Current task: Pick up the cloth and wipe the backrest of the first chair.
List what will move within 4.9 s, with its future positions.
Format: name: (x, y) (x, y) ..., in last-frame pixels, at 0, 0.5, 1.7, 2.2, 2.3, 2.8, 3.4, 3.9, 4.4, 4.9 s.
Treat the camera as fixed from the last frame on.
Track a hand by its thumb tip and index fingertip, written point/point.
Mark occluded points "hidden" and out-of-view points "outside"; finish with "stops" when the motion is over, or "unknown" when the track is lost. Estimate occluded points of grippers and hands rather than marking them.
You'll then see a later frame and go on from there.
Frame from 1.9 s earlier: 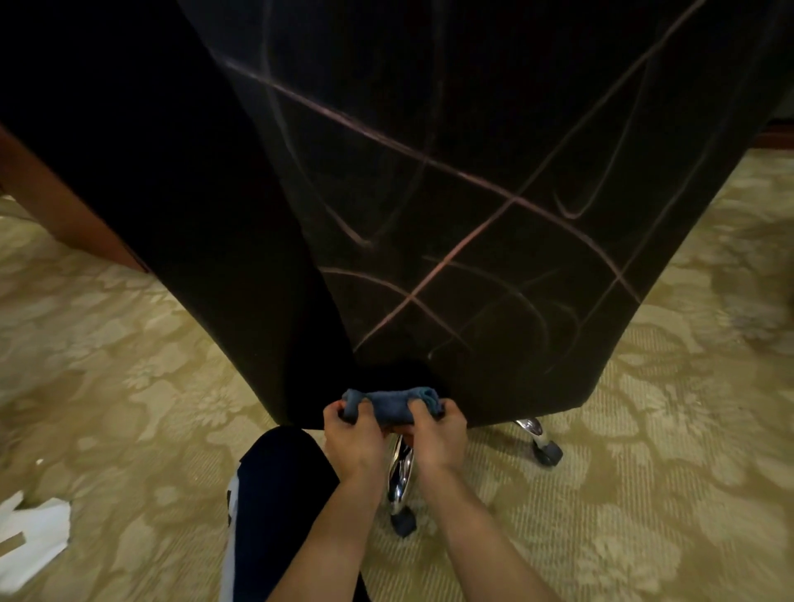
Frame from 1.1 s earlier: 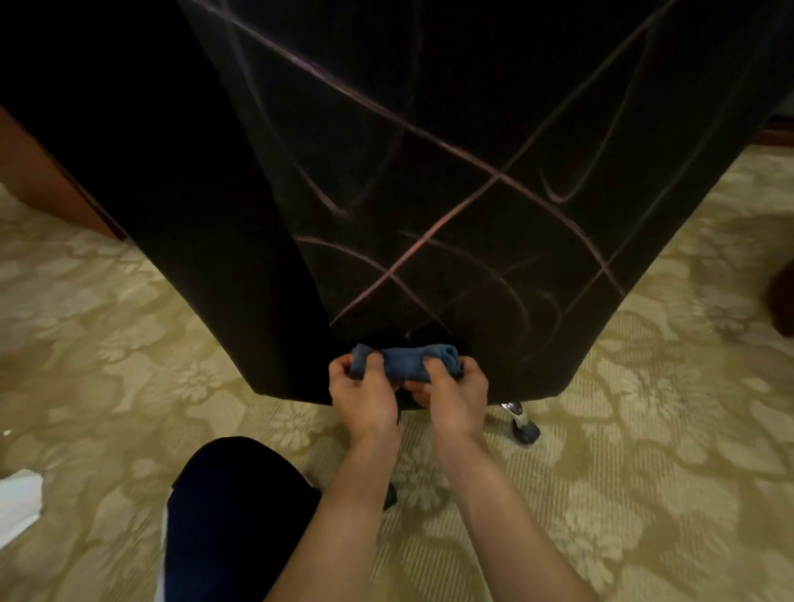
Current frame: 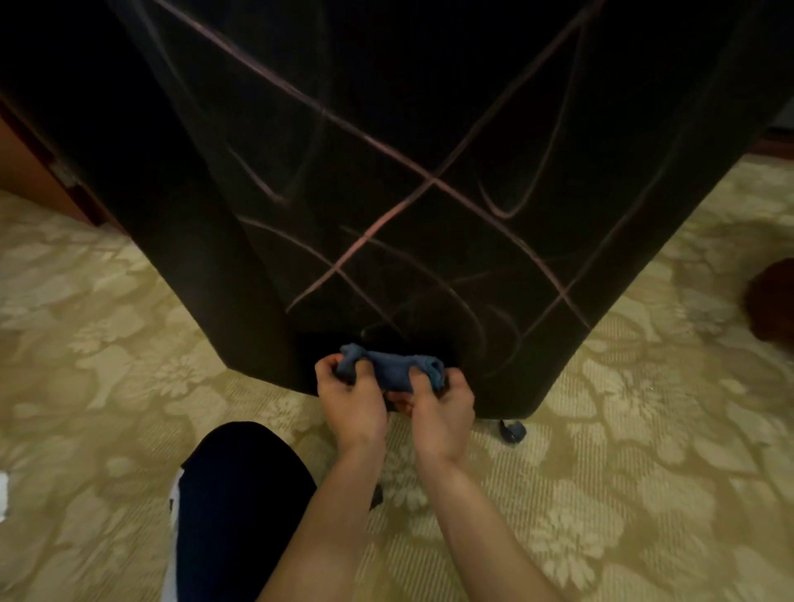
blue cloth: (391, 370) (435, 396) (502, 404) (524, 370) (515, 380) (525, 356) (550, 331) (641, 211) (670, 118) outside
left hand: (359, 362)/(348, 355) (405, 390)/(399, 388) (470, 397)/(461, 394) (482, 371)/(475, 368) (475, 379)/(470, 374) (481, 339)/(465, 331) (497, 321)/(482, 313) (567, 213)/(545, 210) (561, 115)/(537, 107) outside
right hand: (419, 365)/(424, 363) (466, 391)/(468, 393) (532, 405)/(528, 403) (557, 361)/(555, 358) (545, 369)/(543, 366) (562, 341)/(567, 338) (595, 308)/(599, 312) (715, 168)/(721, 170) (776, 42)/(792, 36) unknown

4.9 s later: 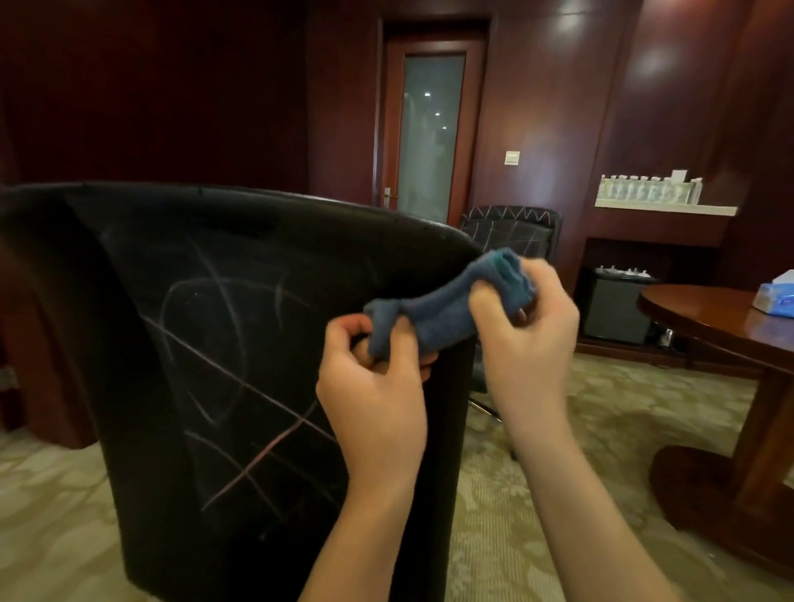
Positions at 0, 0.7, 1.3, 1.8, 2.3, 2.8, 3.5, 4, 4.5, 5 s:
blue cloth: (444, 313) (468, 267) (490, 259) (368, 242) (391, 242) (335, 235) (211, 229) (374, 239) (204, 235) (299, 250)
left hand: (404, 319)/(388, 310) (447, 270)/(429, 264) (478, 265)/(460, 256) (347, 240)/(327, 238) (367, 239)/(351, 235) (317, 229)/(305, 235) (178, 220)/(166, 232) (353, 238)/(343, 249) (169, 234)/(154, 243) (263, 236)/(242, 248)
right hand: (477, 287)/(481, 278) (493, 234)/(512, 251) (509, 237)/(524, 251) (389, 215)/(407, 222) (424, 213)/(440, 229) (357, 200)/(373, 210) (236, 185)/(253, 183) (401, 209)/(415, 220) (226, 196)/(243, 187) (330, 220)/(349, 226)

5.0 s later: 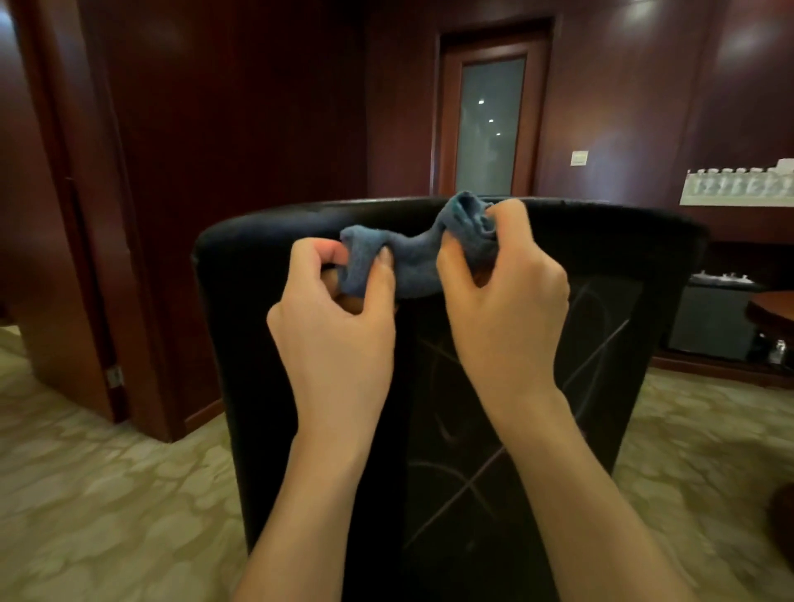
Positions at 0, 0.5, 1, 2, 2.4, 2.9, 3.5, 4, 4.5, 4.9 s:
blue cloth: (416, 258) (411, 293) (399, 383) (395, 399) (386, 509) (373, 359) (375, 527) (369, 496) (370, 584) (351, 551)
left hand: (382, 245)/(366, 257) (396, 288)/(364, 275) (384, 394)/(367, 380) (372, 400)/(368, 404) (372, 515)/(373, 499) (339, 343)/(332, 369) (359, 527)/(362, 521) (347, 490)/(348, 495) (353, 583)/(354, 586) (326, 548)/(331, 549)
right hand: (446, 227)/(464, 233) (427, 286)/(449, 272) (413, 387)/(420, 363) (415, 402)/(427, 383) (391, 518)/(405, 497) (397, 355)/(415, 350) (381, 537)/(398, 515) (384, 496)/(395, 487) (383, 586)/(399, 576) (367, 546)/(380, 535)

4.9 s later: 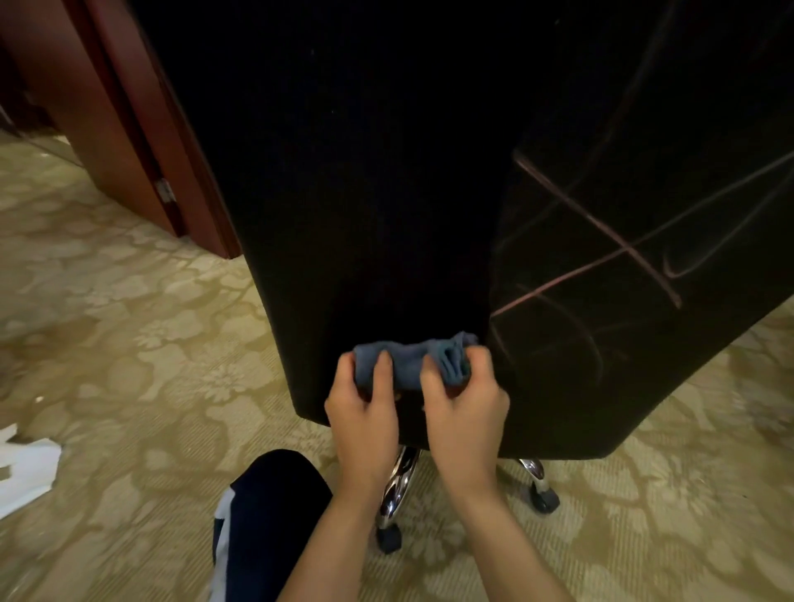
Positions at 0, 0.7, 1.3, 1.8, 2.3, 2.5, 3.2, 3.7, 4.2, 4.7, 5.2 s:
blue cloth: (409, 364) (453, 419) (474, 427) (487, 421) (488, 393) (488, 382) (484, 371) (496, 315) (525, 210) (505, 230) (513, 173)
left hand: (383, 357)/(389, 359) (433, 411)/(431, 415) (447, 401)/(456, 412) (457, 392)/(451, 405) (458, 393)/(460, 394) (462, 385)/(455, 379) (458, 370)/(452, 366) (464, 310)/(454, 303) (482, 221)/(471, 201) (472, 240)/(471, 227) (487, 187)/(484, 166)
right hand: (427, 361)/(441, 353) (472, 421)/(483, 418) (492, 427)/(500, 410) (510, 423)/(510, 419) (520, 383)/(521, 376) (516, 381)/(536, 382) (506, 365)/(509, 353) (525, 306)/(527, 304) (550, 191)/(557, 206) (513, 224)/(530, 223) (520, 169)/(554, 147)

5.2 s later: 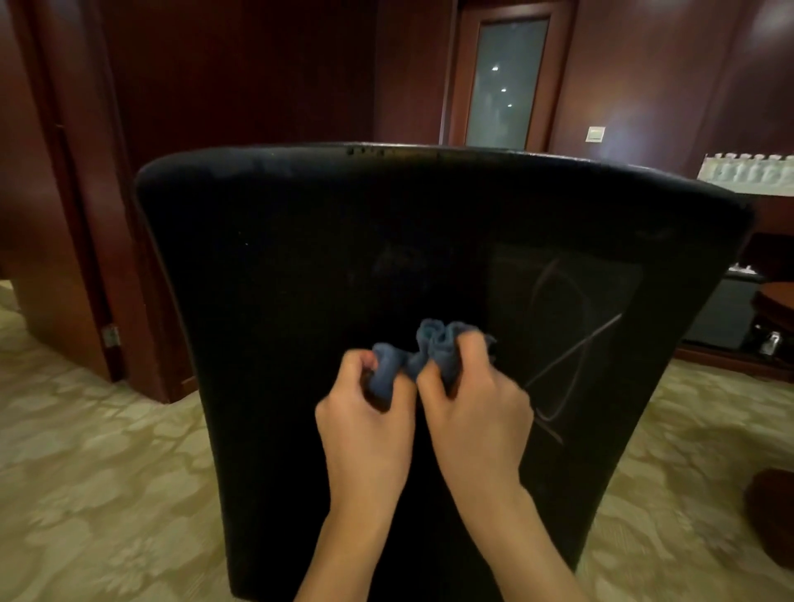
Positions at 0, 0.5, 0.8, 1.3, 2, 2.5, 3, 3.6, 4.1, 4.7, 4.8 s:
blue cloth: (419, 360) (335, 265) (392, 357) (291, 287) (293, 296) (454, 241) (456, 358) (509, 363) (529, 308) (457, 422) (455, 434)
left hand: (405, 367)/(400, 356) (305, 258)/(305, 272) (360, 352)/(364, 355) (251, 283)/(261, 291) (253, 288)/(272, 296) (429, 251)/(425, 243) (430, 355)/(427, 347) (486, 363)/(482, 377) (502, 304)/(491, 318) (436, 421)/(431, 436) (431, 433)/(426, 449)
right hand: (423, 358)/(442, 345) (344, 246)/(371, 242) (404, 343)/(422, 330) (301, 279)/(328, 261) (306, 286)/(333, 270) (482, 218)/(503, 225) (480, 341)/(487, 350) (537, 352)/(540, 352) (558, 292)/(566, 296) (481, 419)/(486, 420) (478, 431)/(481, 433)

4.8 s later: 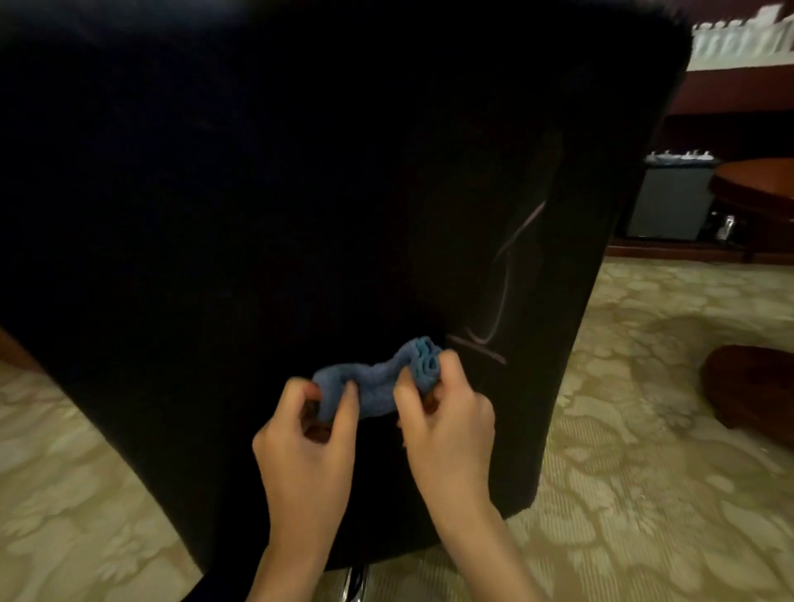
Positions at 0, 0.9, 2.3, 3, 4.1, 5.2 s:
blue cloth: (377, 382) (504, 202) (421, 377) (448, 446) (446, 482) (434, 495)
left hand: (349, 386)/(343, 406) (449, 198)/(441, 213) (386, 375)/(387, 382) (427, 452)/(415, 461) (423, 487)/(416, 508) (414, 497)/(400, 512)
right hand: (401, 375)/(408, 376) (556, 166)/(563, 210) (451, 357)/(462, 367) (465, 437)/(476, 437) (462, 471)/(473, 466) (448, 488)/(466, 475)

